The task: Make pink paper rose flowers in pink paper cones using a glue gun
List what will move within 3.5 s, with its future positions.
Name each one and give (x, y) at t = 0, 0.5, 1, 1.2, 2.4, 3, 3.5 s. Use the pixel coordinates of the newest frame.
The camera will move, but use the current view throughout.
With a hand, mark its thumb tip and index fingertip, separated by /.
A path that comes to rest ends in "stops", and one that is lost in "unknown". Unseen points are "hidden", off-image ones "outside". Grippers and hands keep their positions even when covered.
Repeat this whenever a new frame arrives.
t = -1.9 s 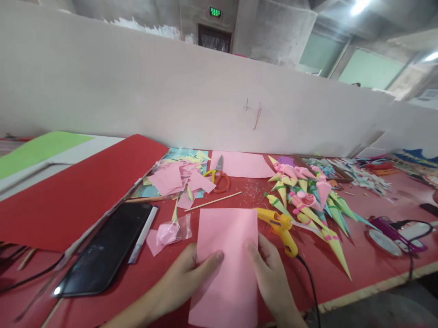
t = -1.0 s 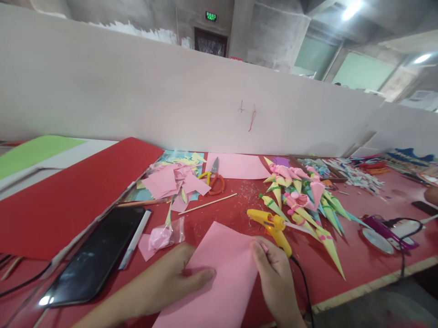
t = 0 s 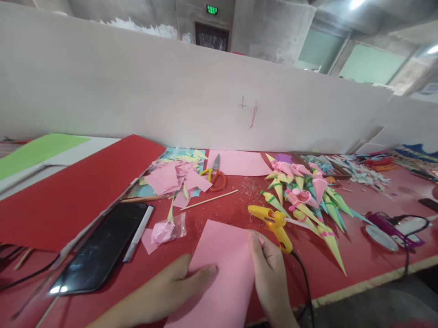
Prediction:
pink paper sheet: (220, 275) (217, 274) (214, 275) (213, 278) (208, 289) (195, 288) (192, 290)
left hand: (224, 270)/(223, 287) (214, 258)/(211, 273) (212, 256)/(210, 268) (214, 253)/(214, 261) (193, 253)/(183, 270) (181, 246)/(155, 262) (185, 241)/(164, 265)
right hand: (250, 232)/(248, 257) (249, 236)/(244, 257) (242, 236)/(249, 261) (238, 235)/(245, 260) (209, 256)/(214, 265) (237, 259)/(233, 266) (223, 251)/(221, 254)

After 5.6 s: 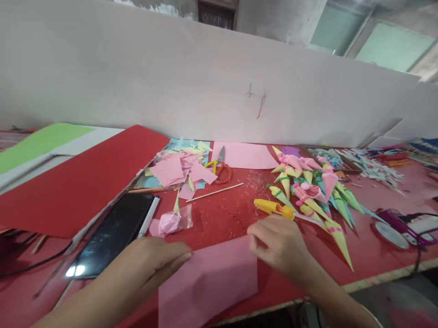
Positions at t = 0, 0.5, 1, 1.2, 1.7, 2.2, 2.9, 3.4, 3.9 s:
pink paper sheet: (209, 281) (220, 264) (223, 245) (216, 240) (215, 270) (215, 266) (209, 275) (219, 263) (229, 253)
right hand: (256, 229)/(254, 243) (224, 254)/(231, 269) (254, 227)/(260, 247) (248, 222)/(247, 237) (188, 306)/(217, 252) (203, 281)/(215, 255) (202, 290)/(203, 261) (235, 237)/(235, 249) (250, 242)/(240, 257)

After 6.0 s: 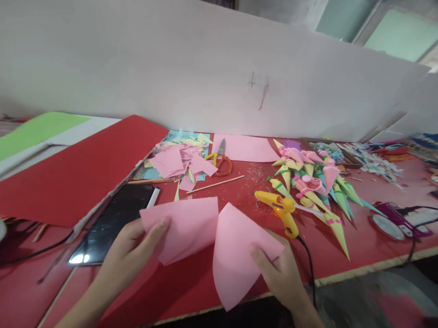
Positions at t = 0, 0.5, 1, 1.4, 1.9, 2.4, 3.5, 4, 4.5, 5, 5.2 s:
pink paper sheet: (240, 253) (246, 239) (252, 227) (227, 253) (227, 241) (227, 226) (229, 235) stops
pink paper half sheet: (185, 228) (162, 228) (180, 189) (190, 167) (202, 170) stops
left hand: (170, 222)/(157, 247) (139, 213)/(133, 239) unknown
right hand: (250, 243)/(246, 250) (270, 221)/(267, 248) (269, 221)/(268, 238) (245, 225)/(243, 215) (246, 216)/(248, 199) (254, 228)/(234, 220) (232, 234)/(240, 244) (230, 226)/(235, 232) (229, 224)/(237, 232) stops

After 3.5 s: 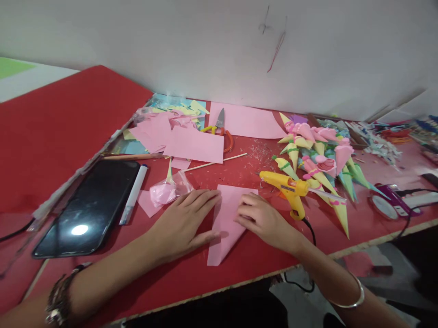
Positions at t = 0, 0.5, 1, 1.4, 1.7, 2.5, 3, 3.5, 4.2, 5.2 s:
pink paper sheet: (229, 219) (226, 219) (226, 218) (225, 216) (226, 217) (231, 213) (231, 212) (231, 214) (223, 217) (226, 234)
left hand: (224, 234)/(222, 199) (226, 241)/(222, 200) (223, 239)/(222, 201) (220, 242)/(220, 203) (218, 247)/(219, 210) (208, 257)/(222, 214) (209, 256)/(222, 215) (206, 262)/(224, 217) (210, 232)/(230, 220) (208, 258)/(218, 243)
right hand: (232, 217)/(240, 226) (229, 208)/(234, 214) (228, 206)/(236, 214) (228, 204)/(234, 212) (228, 204)/(233, 212) (228, 270)/(213, 260) (254, 236)/(245, 222) (254, 228)/(246, 211) (234, 252)/(231, 229) (238, 245)/(235, 250)

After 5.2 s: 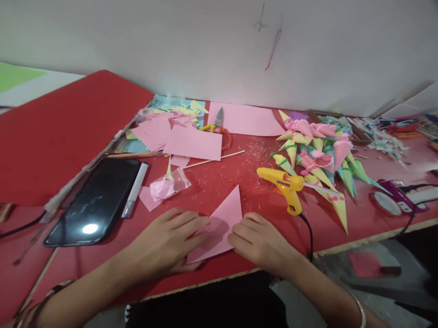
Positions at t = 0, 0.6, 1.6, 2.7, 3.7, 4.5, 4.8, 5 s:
pink paper sheet: (222, 228) (224, 214) (221, 213) (220, 208) (216, 210) (222, 222) stops
left hand: (203, 251)/(214, 237) (211, 231)/(208, 235) (171, 231)/(201, 229) (183, 242)/(203, 232) (175, 248)/(201, 238) (209, 228)/(213, 218) (200, 225)/(210, 219) (202, 224)/(213, 211)
right hand: (233, 239)/(231, 244) (225, 231)/(230, 237) (227, 221)/(230, 219) (208, 259)/(203, 229) (230, 227)/(219, 205) (234, 206)/(221, 211) (231, 203)/(226, 195) (233, 204)/(227, 198)

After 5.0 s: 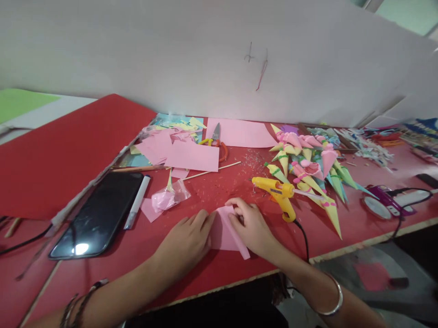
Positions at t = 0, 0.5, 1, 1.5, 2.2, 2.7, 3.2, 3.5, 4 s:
pink paper sheet: (222, 232) (222, 233) (221, 233) (222, 236) (215, 233) (217, 235) (216, 237) (217, 236) (205, 229)
small pink paper strip: hidden hidden (236, 229) (235, 229) (243, 232) (244, 235) (252, 237) (259, 233) (228, 222)
left hand: (202, 233)/(213, 221) (202, 232)/(215, 217) (202, 232)/(217, 213) (202, 236)/(220, 219) (204, 245)/(224, 230) (208, 253)/(231, 238) (210, 258)/(236, 245) (210, 256)/(234, 245) (218, 218)/(215, 226)
right hand: (232, 213)/(226, 207) (233, 215)/(225, 212) (236, 227)/(230, 223) (242, 226)/(233, 231) (247, 231)/(235, 235) (245, 240)/(236, 242) (254, 242)/(244, 247) (263, 238)/(251, 240) (230, 231)/(217, 216)

